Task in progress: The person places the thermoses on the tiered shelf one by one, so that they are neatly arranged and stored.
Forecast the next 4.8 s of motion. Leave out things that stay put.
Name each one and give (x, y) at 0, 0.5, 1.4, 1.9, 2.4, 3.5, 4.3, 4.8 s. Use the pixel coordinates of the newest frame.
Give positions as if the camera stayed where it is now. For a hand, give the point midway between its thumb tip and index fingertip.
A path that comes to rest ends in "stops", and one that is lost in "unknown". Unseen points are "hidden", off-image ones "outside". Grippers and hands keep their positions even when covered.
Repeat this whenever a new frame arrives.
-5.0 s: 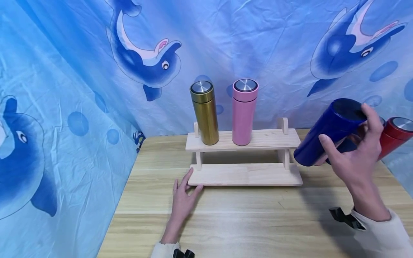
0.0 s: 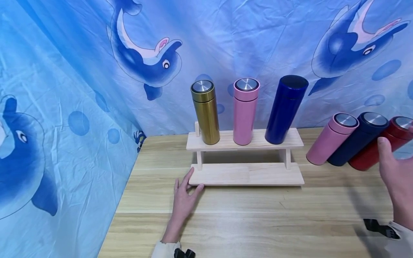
red thermos: (378, 147) (378, 147) (381, 144) (381, 144) (381, 148) (373, 157) (317, 158) (283, 158)
right hand: (408, 128) outside (404, 133) (402, 134) (402, 139) (395, 149) (328, 153) (292, 154)

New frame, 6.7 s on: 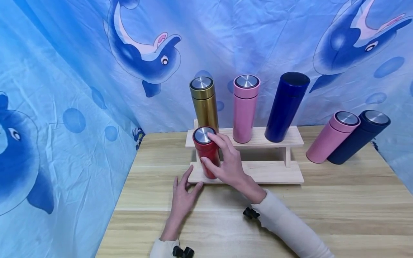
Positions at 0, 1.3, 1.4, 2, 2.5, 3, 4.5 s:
right hand: (202, 147) (206, 149) (208, 151) (222, 156) (242, 156) (266, 155) (346, 138)

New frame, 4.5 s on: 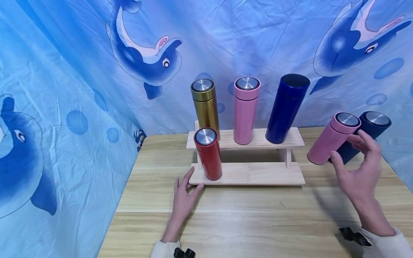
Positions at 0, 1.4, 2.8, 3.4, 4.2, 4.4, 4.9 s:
matte navy thermos with silver lid: (359, 138) (359, 138) (361, 143) (363, 148) (339, 155) (329, 155) (304, 156)
right hand: (347, 140) (380, 126) (371, 134) (376, 143) (355, 150) (343, 150) (318, 151)

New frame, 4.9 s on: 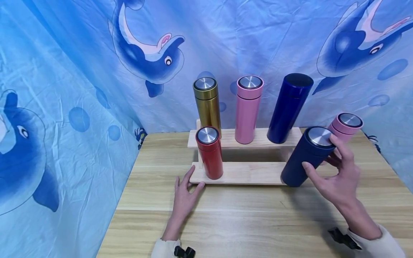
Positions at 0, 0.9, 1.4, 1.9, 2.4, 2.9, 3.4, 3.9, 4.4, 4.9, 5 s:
matte navy thermos with silver lid: (307, 156) (272, 152) (255, 152) (250, 152) stops
right hand: (320, 152) (277, 144) (259, 145) (252, 146) (253, 147) (261, 146) (289, 145) (310, 141) (334, 135) (352, 130) (353, 130)

